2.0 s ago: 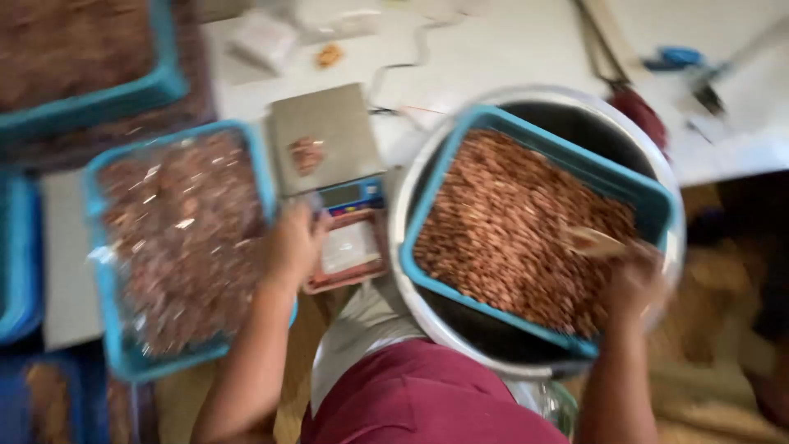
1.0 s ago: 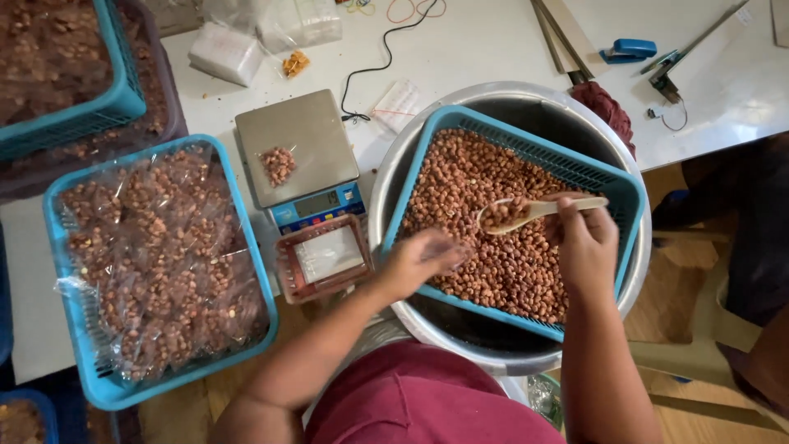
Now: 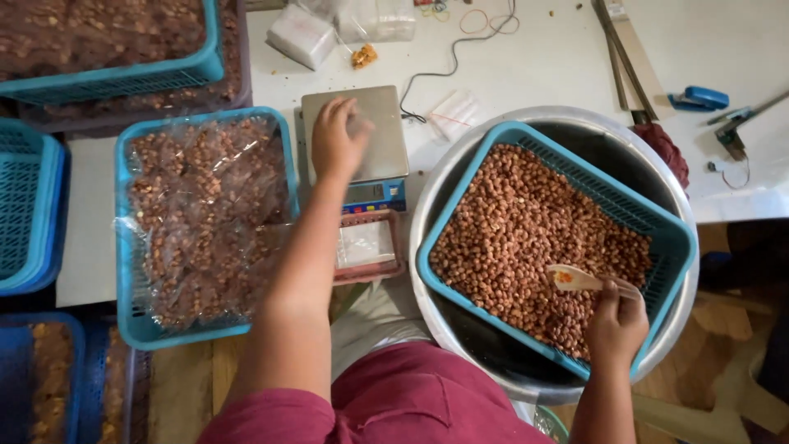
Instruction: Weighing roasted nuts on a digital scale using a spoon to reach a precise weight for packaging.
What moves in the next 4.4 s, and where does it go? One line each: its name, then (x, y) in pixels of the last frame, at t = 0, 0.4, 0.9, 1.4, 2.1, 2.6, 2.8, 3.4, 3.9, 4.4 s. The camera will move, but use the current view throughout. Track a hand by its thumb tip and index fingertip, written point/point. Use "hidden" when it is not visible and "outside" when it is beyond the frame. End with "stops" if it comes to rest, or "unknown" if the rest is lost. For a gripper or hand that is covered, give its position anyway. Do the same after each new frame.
cream plastic spoon: (589, 282) (594, 276) (612, 248) (564, 237) (574, 235) (596, 250) (568, 261) (607, 258) (593, 258) (601, 264)
small clear nut bag: (319, 162) (303, 172) hidden hidden hidden hidden hidden hidden hidden hidden
small clear nut bag: (357, 125) (337, 116) (337, 116) (337, 116) (337, 116) (337, 116) (337, 116) (444, 182) (515, 277) (427, 199)
small clear nut bag: hidden hidden hidden hidden (498, 264) (480, 245) (372, 164) (343, 144) stops
left hand: (366, 123)/(354, 101) (291, 160)/(297, 165) (250, 181)/(221, 154) (366, 268)/(370, 242) (504, 279)/(503, 261) (481, 241)/(493, 242) (382, 163)/(383, 159) (430, 160)/(433, 158) (511, 306)/(527, 259) (434, 196)/(436, 191)
right hand: (614, 285)/(606, 282) (618, 280)/(615, 275) (647, 244)/(636, 254) (568, 232)/(562, 237) (612, 243)/(594, 251) (621, 247)/(613, 248) (596, 258)/(580, 264) (642, 259)/(625, 252) (630, 260)/(615, 251) (639, 264)/(623, 261)

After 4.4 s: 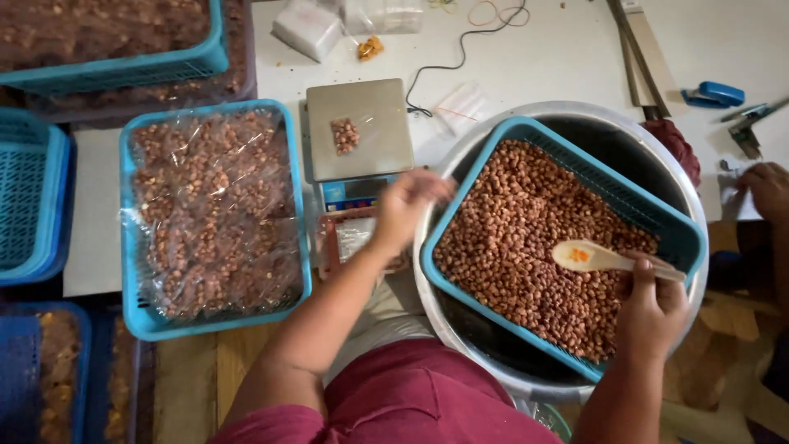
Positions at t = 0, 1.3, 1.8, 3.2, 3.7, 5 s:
cream plastic spoon: (608, 260) (589, 272) (617, 302) (581, 256) (572, 266) (599, 272)
small clear nut bag: (345, 134) (155, 173) hidden hidden hidden hidden
small clear nut bag: hidden hidden hidden (402, 220) (519, 272) (369, 150)
left hand: (439, 190)/(441, 184) (183, 175)/(163, 156) (196, 160)/(150, 129) (398, 213)/(407, 219) (520, 300)/(519, 268) (372, 251)/(367, 228)
right hand: (647, 262)/(631, 258) (623, 276)/(620, 271) (644, 309)/(635, 304) (611, 253)/(597, 247) (590, 278)/(568, 276) (628, 273)/(615, 267)

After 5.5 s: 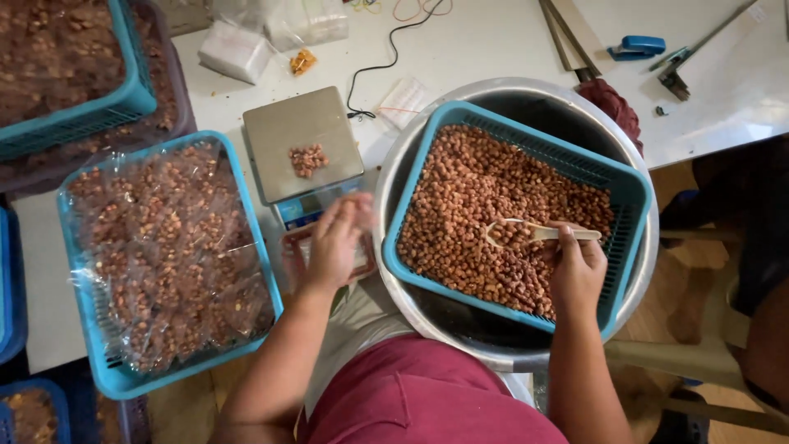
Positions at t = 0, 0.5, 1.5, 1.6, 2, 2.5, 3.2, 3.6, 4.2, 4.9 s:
cream plastic spoon: (538, 232) (571, 204) (578, 231) (575, 234) (571, 236) (589, 247) (577, 247) (580, 253) (593, 235) (536, 221)
small clear nut bag: (307, 159) (307, 159) (307, 159) (307, 159) (355, 181) (467, 254) (333, 191) (299, 148) (286, 170) (286, 170)
small clear nut bag: (357, 212) (475, 235) (305, 122) (293, 135) (284, 140) (284, 140) (284, 140) (272, 146) hidden hidden
left hand: (350, 202)/(363, 195) (475, 244)/(474, 236) (315, 121)/(318, 118) (309, 138)/(311, 130) (335, 165)/(340, 164) (464, 243)/(477, 232) (322, 180)/(329, 175) (294, 154)/(266, 137) (233, 235)/(176, 218) (323, 234)/(330, 233)
right hand: (563, 228)/(552, 223) (601, 197)/(585, 191) (610, 226)/(599, 224) (607, 230)/(594, 229) (599, 232)/(588, 231) (619, 245)/(606, 242) (604, 245)/(596, 240) (581, 256)/(599, 243) (625, 226)/(619, 223) (548, 215)/(540, 220)

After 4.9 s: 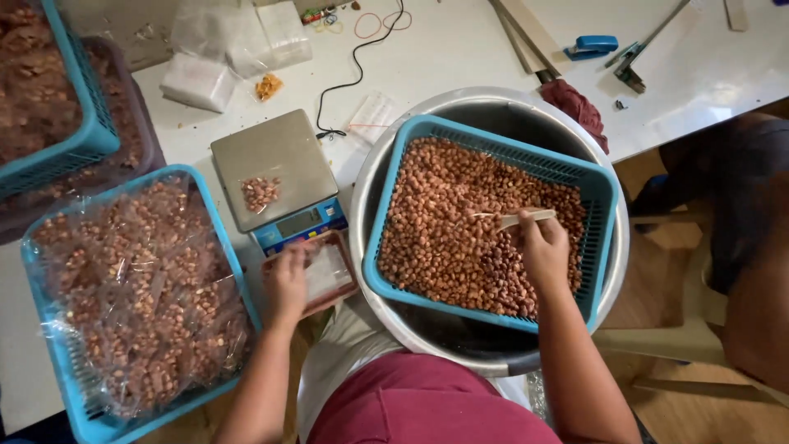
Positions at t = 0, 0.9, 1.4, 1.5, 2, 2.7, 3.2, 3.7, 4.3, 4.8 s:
cream plastic spoon: (512, 220) (536, 198) (539, 208) (562, 210) (550, 232) (540, 217) (525, 199) (504, 223) (518, 210) (510, 211)
small clear nut bag: (313, 257) (456, 240) (465, 237) (447, 224) (258, 160) stops
small clear nut bag: hidden hidden hidden hidden hidden hidden hidden (321, 263) (403, 236) (444, 250)
left hand: (304, 253)/(311, 251) (465, 255)/(460, 245) (470, 250)/(474, 226) (438, 219)/(451, 212) (299, 182)/(266, 165) (153, 276)/(110, 270) (325, 294)/(327, 268) (315, 254)/(314, 255) (394, 234)/(419, 215) (445, 262)/(442, 254)
right hand: (523, 212)/(515, 218) (566, 188)/(550, 187) (572, 235)/(550, 227) (596, 227)/(582, 215) (584, 232)/(576, 226) (573, 214)/(563, 207) (549, 203)/(541, 200) (524, 212)/(515, 215) (549, 201)/(535, 204) (530, 201)/(519, 206)

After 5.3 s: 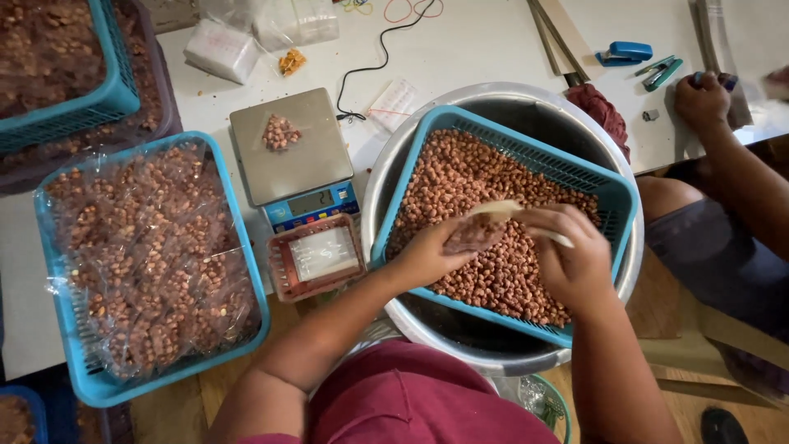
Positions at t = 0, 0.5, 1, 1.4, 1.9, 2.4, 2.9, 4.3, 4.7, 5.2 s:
cream plastic spoon: (515, 216) (524, 226) (537, 232) (543, 238) (548, 243) (545, 246) (542, 234) (489, 180) (529, 206) (510, 217)
small clear nut bag: (281, 132) (281, 132) (356, 149) (454, 246) (460, 264) (279, 120) (280, 130) stops
small clear nut bag: (475, 234) (336, 180) (276, 155) (276, 155) (276, 155) (250, 176) (220, 199) hidden hidden hidden
small clear nut bag: hidden hidden hidden hidden hidden hidden hidden hidden (354, 236) (474, 237)
left hand: (481, 260)/(478, 230) (344, 179)/(350, 176) (365, 151)/(353, 136) (453, 233)/(447, 224) (457, 224)/(472, 238) (297, 128)/(292, 120) (201, 190)/(217, 180) (326, 273)/(323, 251) (360, 227)/(368, 232) (482, 265)/(473, 237)
right hand: (539, 225)/(522, 230) (550, 220)/(540, 224) (563, 228)/(550, 226) (570, 235)/(558, 232) (571, 238)/(560, 235) (573, 242)/(562, 240) (561, 236)/(560, 225) (494, 183)/(489, 171) (536, 203)/(528, 200) (539, 219)/(527, 226)

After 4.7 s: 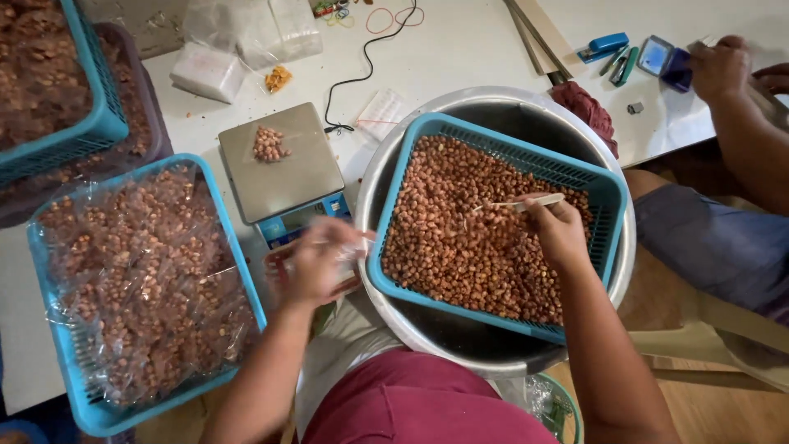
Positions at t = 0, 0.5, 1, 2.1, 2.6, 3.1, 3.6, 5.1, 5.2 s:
cream plastic spoon: (520, 203) (500, 215) (547, 218) (518, 215) (502, 170) (522, 224) (526, 212) (573, 210) (573, 221)
small clear nut bag: (349, 244) (468, 238) (347, 200) (269, 175) stops
small clear nut bag: hidden hidden hidden hidden hidden hidden (413, 250) (431, 204) (349, 147)
left hand: (353, 234)/(362, 240) (477, 265)/(467, 237) (352, 199)/(357, 195) (199, 306)/(163, 295) (325, 265)/(320, 251) (326, 278)/(322, 255) (413, 252)/(416, 246) (420, 198)/(438, 204) (350, 151)/(363, 152)
right hand: (527, 200)/(519, 198) (529, 216)/(518, 224) (575, 217)/(567, 212) (542, 208)/(534, 209) (523, 179)/(514, 173) (539, 217)/(533, 215) (538, 204)/(529, 202) (603, 222)/(592, 214) (604, 229)/(595, 220)

